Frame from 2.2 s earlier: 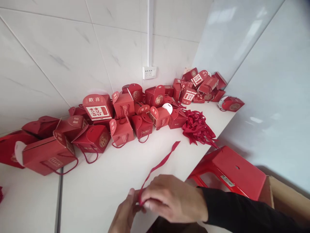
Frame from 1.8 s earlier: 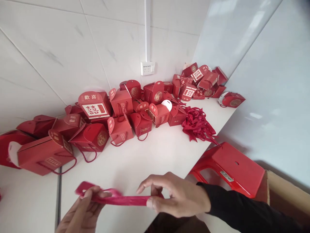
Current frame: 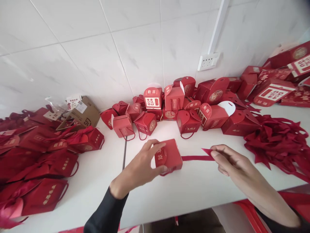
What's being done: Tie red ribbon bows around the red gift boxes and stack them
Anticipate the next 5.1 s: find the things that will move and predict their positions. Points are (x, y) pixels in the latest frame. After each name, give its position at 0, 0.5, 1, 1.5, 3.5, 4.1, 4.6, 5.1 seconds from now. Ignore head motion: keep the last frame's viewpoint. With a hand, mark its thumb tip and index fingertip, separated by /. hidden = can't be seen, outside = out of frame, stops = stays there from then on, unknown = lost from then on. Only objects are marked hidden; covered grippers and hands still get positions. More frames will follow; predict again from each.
red satin ribbon: (206, 158) (184, 168) (185, 167) (186, 167) (191, 165) (182, 168) (186, 177) (181, 168)
red gift box with rope handle: (168, 157) (169, 171) (170, 170) (171, 169) (167, 168) (168, 171) stops
left hand: (164, 166)/(166, 144) (172, 175)/(172, 156) (170, 161)/(177, 157) (170, 162)/(177, 159) (153, 162)/(154, 166) (154, 181)/(157, 180) unknown
right hand: (210, 151)/(207, 155) (182, 161)/(184, 171) (181, 158)/(184, 171) (182, 156)/(190, 169) (162, 218)/(148, 209) (165, 158)/(166, 165) (168, 160)/(170, 161) (169, 161)/(169, 164)

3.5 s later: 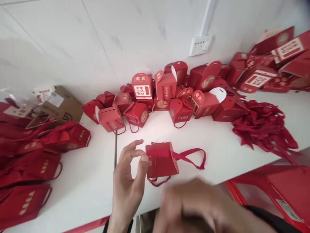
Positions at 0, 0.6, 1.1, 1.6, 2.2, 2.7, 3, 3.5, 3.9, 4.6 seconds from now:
red satin ribbon: (186, 154) (178, 158) (182, 167) (176, 158) (174, 158) (195, 159) (196, 159) (161, 156) (160, 154) (169, 153)
red gift box with rope handle: (161, 160) (164, 162) (165, 161) (166, 161) (168, 162) (167, 162) (167, 162) (165, 161) stops
left hand: (146, 155)/(148, 159) (148, 176)/(152, 173) unknown
right hand: (160, 217)/(143, 210) (159, 150)/(160, 157) (162, 151)/(164, 152) (163, 152)/(164, 155) (156, 153)/(157, 153) (156, 153)/(154, 154) (155, 154)/(155, 156) (176, 146)/(173, 140) (186, 162)/(186, 162) (193, 142)/(197, 153)

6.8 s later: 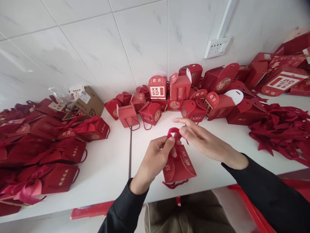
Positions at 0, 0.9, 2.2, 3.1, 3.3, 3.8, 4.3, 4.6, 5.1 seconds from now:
red satin ribbon: (174, 134) (178, 140) (176, 145) (178, 151) (178, 152) (177, 151) (178, 150) (178, 149) (180, 144)
red gift box with rope handle: (178, 164) (177, 163) (179, 165) (181, 160) stops
left hand: (177, 136)/(175, 154) (168, 133)/(173, 149) (169, 148)/(171, 148) (157, 154)/(160, 161) (157, 153)/(159, 162) (153, 154)/(156, 166) (154, 152)/(156, 148) (162, 143)/(166, 148) (176, 145)/(179, 140)
right hand: (178, 130)/(172, 122) (186, 136)/(177, 126) (176, 145)/(173, 148) (191, 140)/(193, 146) (192, 137)/(193, 144) (193, 140)/(195, 146) (196, 145)/(198, 148) (196, 145)/(201, 152) (191, 141)/(189, 138)

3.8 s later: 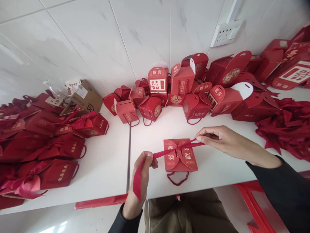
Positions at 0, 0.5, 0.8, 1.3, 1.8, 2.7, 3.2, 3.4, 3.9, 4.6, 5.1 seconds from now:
red satin ribbon: (177, 150) (178, 149) (178, 148) (180, 143) (179, 147) (179, 145) (178, 141) (178, 143) (178, 143) (178, 142) (177, 145)
left hand: (152, 152)/(154, 164) (152, 150)/(155, 146) (161, 141)/(166, 146) (176, 143)/(179, 138) (165, 137)/(169, 134) (175, 139)/(173, 139) (174, 142)/(176, 146) (175, 141)/(178, 141) (177, 135)/(178, 143) (182, 143)/(184, 153) (188, 145)/(187, 152)
right hand: (194, 138)/(196, 144) (198, 143)/(199, 146) (198, 144)/(202, 150) (193, 140)/(190, 136) (193, 139)/(195, 143) (182, 145)/(177, 138) (181, 139)/(176, 137) (184, 138)/(182, 139) (181, 141)/(183, 143) (179, 145)/(181, 147) (180, 143)/(176, 144)

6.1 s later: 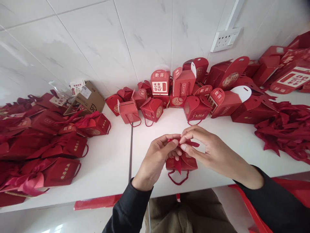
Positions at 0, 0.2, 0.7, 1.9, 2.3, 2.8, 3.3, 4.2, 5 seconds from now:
left hand: (182, 140)/(183, 138) (183, 143)/(179, 137) (180, 148)/(177, 134) (174, 149)/(177, 148) (169, 161)/(173, 159) (171, 169)/(169, 159) (170, 162)/(171, 152) (178, 138)/(178, 139) (165, 147)/(161, 143)
right hand: (183, 144)/(182, 145) (185, 143)/(182, 142) (182, 142)/(176, 132) (182, 139)/(183, 145) (184, 133)/(187, 140) (185, 132)/(185, 135) (188, 131)/(183, 124) (187, 153)/(192, 159) (195, 135)/(191, 141)

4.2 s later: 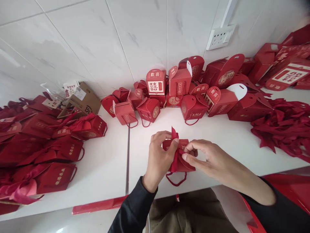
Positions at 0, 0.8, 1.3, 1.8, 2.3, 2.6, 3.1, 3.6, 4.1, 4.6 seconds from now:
red satin ribbon: (177, 151) (179, 150) (179, 151) (179, 153) (181, 157) stops
red gift box with rope handle: (179, 156) (179, 156) (180, 159) (179, 162) (181, 162) (181, 162) (182, 162) (181, 164) stops
left hand: (175, 139)/(175, 140) (162, 149)/(158, 145) (173, 165)/(177, 168) (175, 172)/(178, 177) (169, 148)/(173, 149) (168, 144)/(171, 147) (166, 143)/(169, 148) (176, 165)/(174, 158) (174, 172)/(180, 171) (164, 169)/(164, 162)
right hand: (184, 154)/(190, 160) (191, 136)/(188, 142) (180, 138)/(182, 142) (182, 135)/(182, 139) (187, 164)/(193, 173) (186, 167)/(190, 176) (192, 174)/(195, 181) (182, 146)/(179, 144) (180, 144)/(183, 148) (187, 137)/(186, 135)

